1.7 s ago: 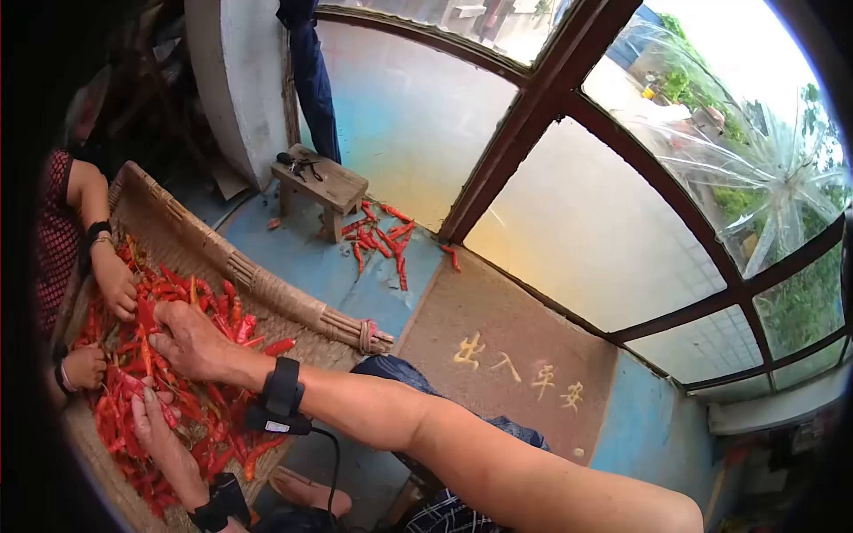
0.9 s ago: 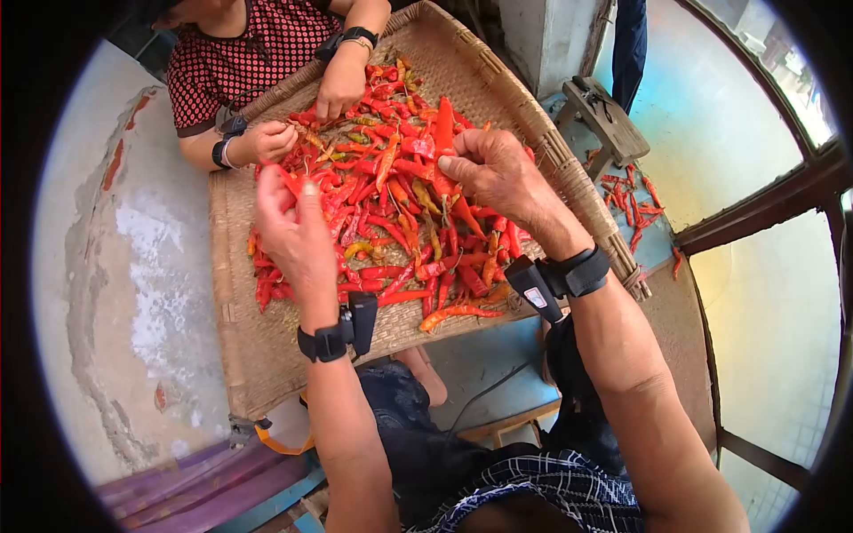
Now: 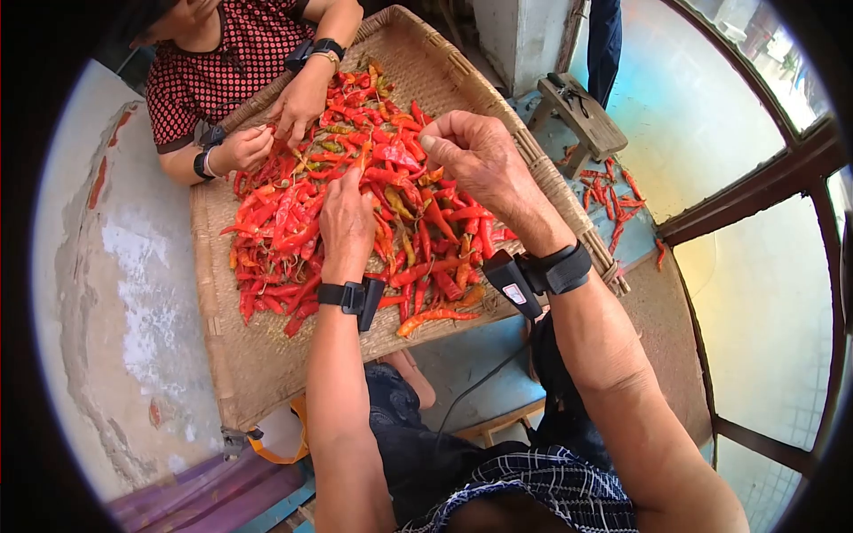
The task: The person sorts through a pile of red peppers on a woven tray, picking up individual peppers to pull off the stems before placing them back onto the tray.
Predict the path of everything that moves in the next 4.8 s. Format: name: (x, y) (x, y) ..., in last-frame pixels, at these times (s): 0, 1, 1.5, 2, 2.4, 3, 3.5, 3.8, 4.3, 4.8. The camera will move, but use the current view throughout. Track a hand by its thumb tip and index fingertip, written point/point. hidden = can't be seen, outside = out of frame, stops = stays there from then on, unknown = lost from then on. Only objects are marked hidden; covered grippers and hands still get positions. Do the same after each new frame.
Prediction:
orange-red pepper: (361, 160) (353, 161) (264, 212) (264, 212) (264, 212) (264, 212) (264, 212) (264, 212) hidden hidden
red pepper: hidden hidden hidden (403, 182) (360, 179) hidden hidden hidden hidden hidden
left hand: (364, 191)/(355, 167) (315, 187)/(307, 176) (389, 200)/(390, 197) (398, 197)/(405, 173) (333, 177)/(334, 171) (413, 228)/(398, 238) (309, 195)/(285, 169) (434, 218)/(440, 205) (260, 189)/(234, 183) (389, 206)/(380, 181)
right hand: (428, 141)/(429, 147) (402, 215)/(411, 208) (398, 186)/(402, 187) (421, 147)/(424, 152) (434, 130)/(434, 140) (425, 141)/(429, 147) (421, 143)/(424, 147) (424, 143)/(426, 146) (402, 158)/(404, 161) (420, 204)/(422, 202)

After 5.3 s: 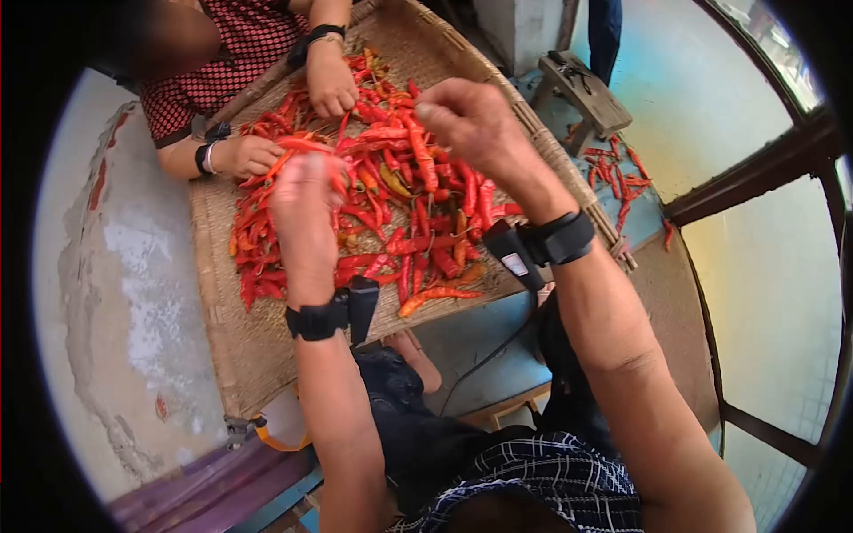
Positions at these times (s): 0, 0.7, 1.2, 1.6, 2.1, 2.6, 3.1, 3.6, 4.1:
red pepper: hidden hidden hidden hidden (373, 196) (310, 191) hidden hidden hidden
left hand: (315, 155)/(329, 155) (408, 137)/(392, 115) (384, 195)/(388, 180) (360, 183)/(373, 170) (333, 171)/(344, 157) (261, 181)/(274, 172) (315, 175)/(330, 158) (393, 225)/(378, 214) (231, 209)/(200, 203)
right hand: (420, 113)/(422, 112) (453, 72)/(448, 84) (423, 141)/(424, 133) (378, 197)/(387, 189) (406, 201)/(412, 188) (391, 182)/(392, 163) (389, 176)/(394, 166) (400, 156)/(407, 151) (410, 155)/(416, 147)

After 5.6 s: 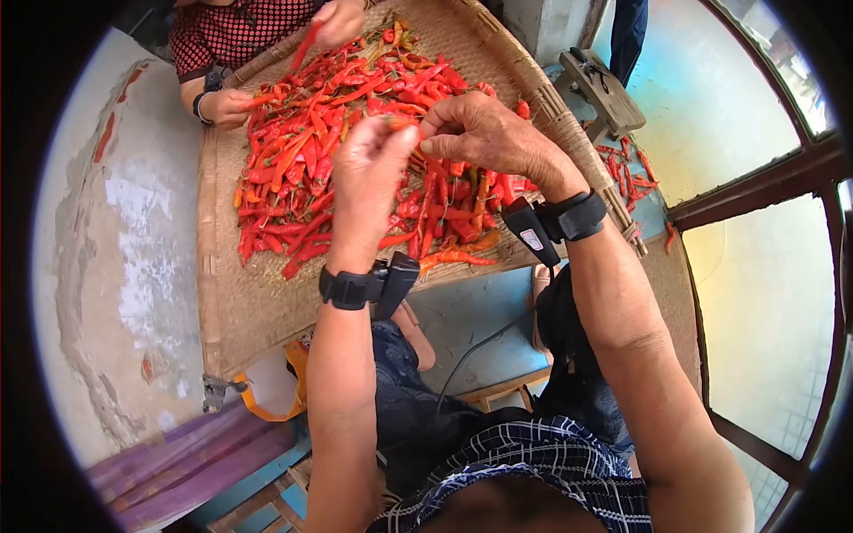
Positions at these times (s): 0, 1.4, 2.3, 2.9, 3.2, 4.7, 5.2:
left hand: (407, 122)/(408, 125) (298, 141)/(281, 117) (379, 182)/(374, 168) (401, 170)/(401, 150) (398, 163)/(398, 154) (405, 197)/(400, 192) (358, 180)/(347, 181)
right hand: (428, 145)/(428, 139) (441, 148)/(439, 123) (452, 141)/(446, 128) (455, 139)/(459, 137) (463, 124)/(466, 121) (455, 128)/(453, 113) (450, 132)/(453, 121)

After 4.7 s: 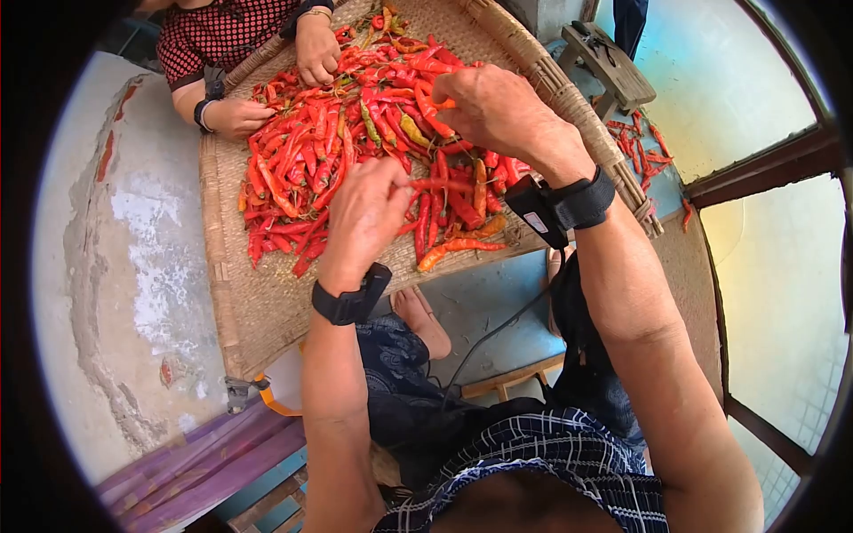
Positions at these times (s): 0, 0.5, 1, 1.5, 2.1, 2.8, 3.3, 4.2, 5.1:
tapered red pepper: hidden (388, 235) (388, 235) (388, 235) (388, 235) (369, 197) hidden hidden hidden
left hand: (403, 189)/(397, 183) (352, 175)/(341, 177) (335, 176)/(328, 177) (386, 209)/(387, 198) (250, 173)/(241, 173) (373, 213)/(367, 209) (427, 211)/(418, 195) (434, 195)/(430, 177) (401, 107)/(368, 80)
right hand: (448, 112)/(446, 97) (444, 118)/(447, 105) (449, 118)/(457, 106) (443, 117)/(458, 111) (442, 112)/(449, 107) (452, 116)/(454, 107) (449, 120)/(454, 119) (450, 120)/(460, 112) (472, 88)/(478, 78)

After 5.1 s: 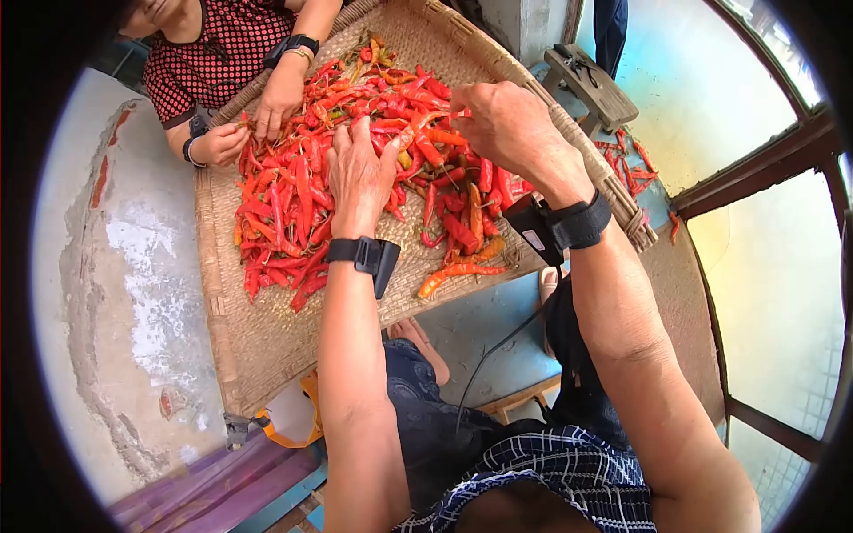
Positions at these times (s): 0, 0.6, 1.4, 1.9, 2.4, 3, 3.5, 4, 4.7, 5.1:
plump red pepper: hidden (464, 145) (384, 165) hidden hidden hidden hidden hidden hidden hidden
red pepper: hidden hidden hidden hidden hidden hidden hidden hidden (397, 180) (239, 176)
left hand: (393, 143)/(360, 116) (434, 197)/(441, 182) (361, 162)/(361, 149) (314, 183)/(302, 179) (272, 196)/(268, 196) (379, 197)/(368, 181) (382, 184)/(380, 170) (360, 189)/(348, 160) (387, 182)/(385, 170) (225, 191)/(217, 186)
right hand: (462, 124)/(467, 113) (477, 136)/(482, 124) (393, 188)/(399, 165) (436, 152)/(442, 144) (440, 156)/(445, 148) (436, 152)/(440, 145) (421, 165)/(414, 144) (421, 181)/(409, 156) (422, 189)/(418, 173) (436, 161)/(445, 153)

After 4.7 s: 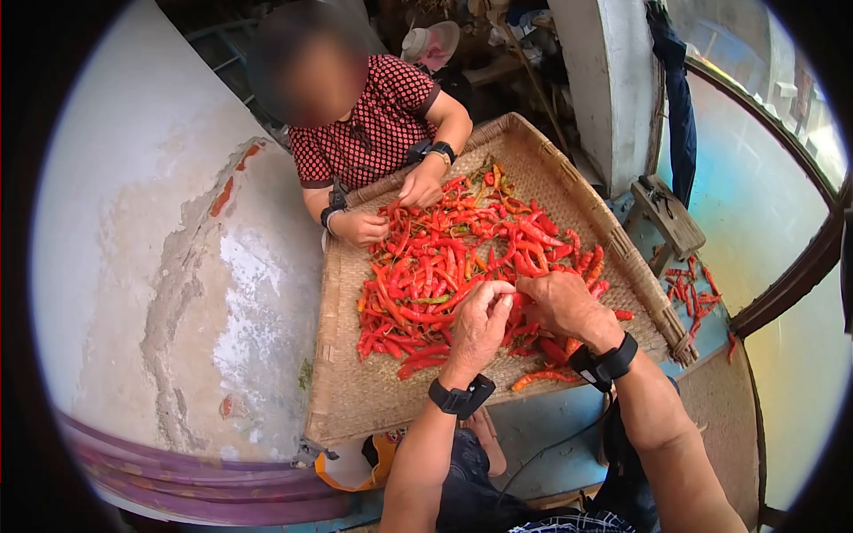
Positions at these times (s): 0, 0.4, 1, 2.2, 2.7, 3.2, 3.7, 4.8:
red pepper: (514, 298) (395, 264) hidden hidden hidden hidden hidden hidden
pointed red pepper: hidden hidden hidden (541, 224) (545, 214) (530, 225) (379, 272) hidden
left hand: (509, 300)/(508, 290) (383, 272)/(375, 265) (508, 323)/(505, 317) (439, 280)/(430, 273) (431, 281)/(422, 270) (502, 289)/(497, 276) (389, 269)/(365, 264) (510, 292)/(498, 269)
right hand: (530, 308)/(529, 296) (542, 288)/(549, 283) (545, 311)/(546, 309) (538, 244)/(553, 253) (547, 238)/(553, 256) (530, 248)/(535, 268) (551, 279)/(550, 267) (536, 270)/(536, 263)

